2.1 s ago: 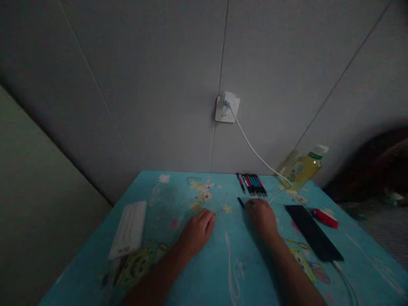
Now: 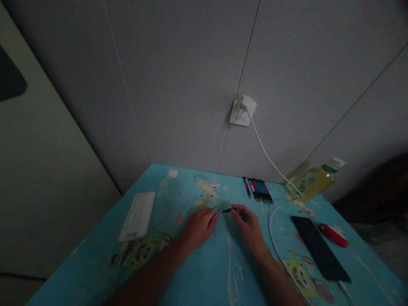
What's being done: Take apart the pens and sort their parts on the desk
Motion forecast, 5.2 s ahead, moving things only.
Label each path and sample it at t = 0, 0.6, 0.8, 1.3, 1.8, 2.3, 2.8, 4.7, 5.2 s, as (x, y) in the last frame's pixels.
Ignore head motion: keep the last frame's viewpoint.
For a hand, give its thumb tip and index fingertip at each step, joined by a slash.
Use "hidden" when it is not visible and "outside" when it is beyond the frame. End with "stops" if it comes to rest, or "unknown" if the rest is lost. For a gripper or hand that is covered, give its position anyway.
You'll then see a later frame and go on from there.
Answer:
red and black pen: (217, 212) (218, 219) (218, 220) (211, 208) (214, 215) (217, 214) (219, 218) (218, 219) (221, 222)
black pen grip section: (227, 210) (224, 218) (223, 219) (215, 205) (219, 213) (221, 213) (221, 217) hidden hidden
left hand: (217, 216)/(216, 221) (220, 224)/(220, 218) (222, 226)/(223, 218) (211, 211)/(213, 204) (218, 219)/(216, 215) (217, 218)/(218, 216) (220, 223)/(220, 218) unknown
right hand: (233, 211)/(232, 208) (227, 220)/(224, 216) (226, 221)/(223, 218) (222, 212)/(219, 209) (237, 210)/(233, 208) (229, 216)/(224, 213) (229, 216)/(225, 214) (227, 219)/(223, 221) (227, 219)/(224, 225)

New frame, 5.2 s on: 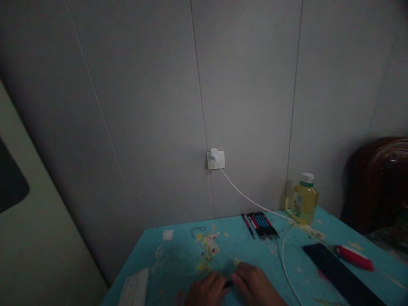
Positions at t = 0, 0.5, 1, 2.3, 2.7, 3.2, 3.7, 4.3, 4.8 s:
red and black pen: (228, 284) (226, 283) (228, 284) (207, 273) (207, 275) (213, 271) (215, 263) (232, 265) (242, 244)
left hand: (222, 286)/(225, 283) (226, 290)/(227, 280) (228, 293)/(229, 284) (203, 262)/(205, 256) (201, 260)/(203, 254) (208, 261)/(209, 259) (207, 260)/(210, 259) (227, 282)/(229, 287) (227, 285)/(232, 285)
right hand: (232, 278)/(232, 287) (233, 270)/(241, 302) (233, 270)/(244, 298) (221, 304)/outside (222, 301)/outside (225, 288)/(222, 289) (233, 268)/(230, 272) (231, 268)/(228, 258) (239, 256)/(236, 245)

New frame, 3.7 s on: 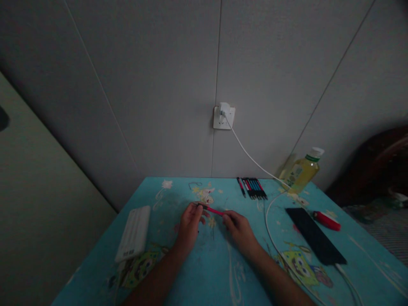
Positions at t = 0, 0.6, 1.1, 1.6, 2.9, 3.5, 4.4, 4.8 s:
red and black pen: (212, 210) (226, 213) (237, 200) (244, 184) (245, 185) (241, 181) (242, 181) (244, 186)
left hand: (203, 207)/(206, 207) (218, 224)/(219, 227) (217, 226)/(222, 226) (217, 226)/(219, 233) (218, 229)/(220, 236) (218, 229)/(220, 236) (218, 228)/(219, 235) (210, 229)/(210, 235)
right hand: (225, 215)/(221, 217) (223, 215)/(221, 208) (232, 208)/(229, 200) (246, 193)/(246, 192) (247, 193)/(246, 194) (242, 187)/(244, 185) (242, 190)/(239, 184) (223, 240)/(220, 243)

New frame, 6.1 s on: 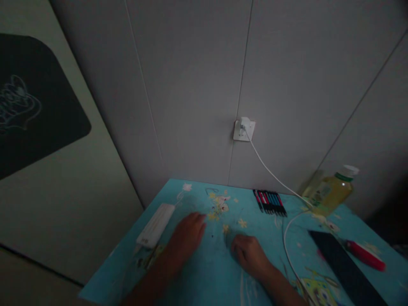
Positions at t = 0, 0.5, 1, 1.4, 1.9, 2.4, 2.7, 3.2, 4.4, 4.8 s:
red and black pen: (258, 201) (258, 201) (258, 201) (258, 201) (253, 196) (217, 216) (228, 225) (231, 227) (233, 229) (231, 224)
black pen grip section: hidden hidden hidden hidden hidden (232, 226) (234, 232) (233, 235) (232, 234) (230, 230)
left hand: (203, 224)/(206, 218) (228, 235)/(227, 240) (222, 230)/(220, 237) (228, 240)/(228, 246) (229, 242)/(234, 238) (229, 236)/(239, 227) (227, 236)/(233, 231) (228, 239)/(235, 235) (226, 237)/(231, 236) (224, 233)/(230, 232)
right hand: (239, 248)/(233, 255) (241, 246)/(235, 250) (257, 227)/(250, 224) (260, 210)/(263, 211) (267, 206)/(267, 208) (240, 227)/(237, 233) (240, 230)/(240, 241) (238, 232)/(237, 241) (236, 232)/(235, 238) (249, 226)/(247, 224)

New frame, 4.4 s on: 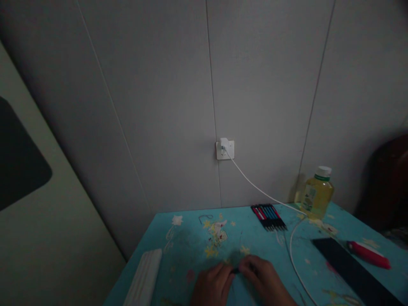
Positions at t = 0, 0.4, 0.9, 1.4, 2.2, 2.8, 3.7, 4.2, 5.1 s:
red and black pen: (233, 271) (229, 266) (231, 269) (229, 269) (233, 273) (230, 269) (231, 268) (231, 271) (221, 260)
black pen grip section: (236, 270) (233, 265) (234, 267) (236, 269) (239, 272) (238, 267) (235, 266) (235, 270) (249, 246)
small metal pen tip: hidden (252, 249) (257, 242) (255, 247) (255, 247) (255, 247) (255, 247) (255, 247) hidden
left hand: (229, 277)/(235, 273) (227, 271)/(232, 267) (230, 273)/(235, 267) (230, 275)/(233, 272) (234, 279)/(236, 277) (231, 275)/(234, 273) (231, 273)/(235, 268) (232, 277)/(235, 274) (219, 264)/(222, 269)
right hand: (240, 267)/(240, 274) (252, 253)/(250, 251) (260, 247)/(254, 241) (237, 274)/(230, 270) (242, 266)/(238, 277) (239, 272)/(235, 266) (241, 267)/(238, 268) (240, 267)/(235, 268) (254, 246)/(251, 245)

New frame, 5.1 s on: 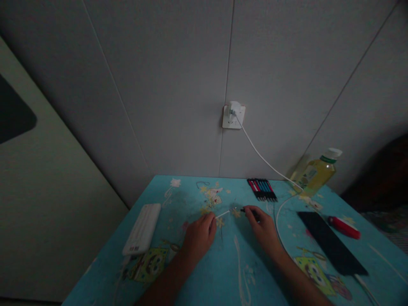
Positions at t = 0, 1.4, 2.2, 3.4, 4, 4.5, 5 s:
black pen grip section: (243, 210) (221, 213) stops
left hand: (213, 221)/(215, 224) (211, 218)/(212, 222) (218, 223)/(220, 227) (220, 226)/(223, 227) stops
right hand: (248, 210)/(244, 209) (242, 211)/(238, 206) (229, 222)/(223, 212) (241, 218)/(233, 211) (231, 213)/(227, 208) (229, 214)/(227, 213) (230, 215)/(226, 214)

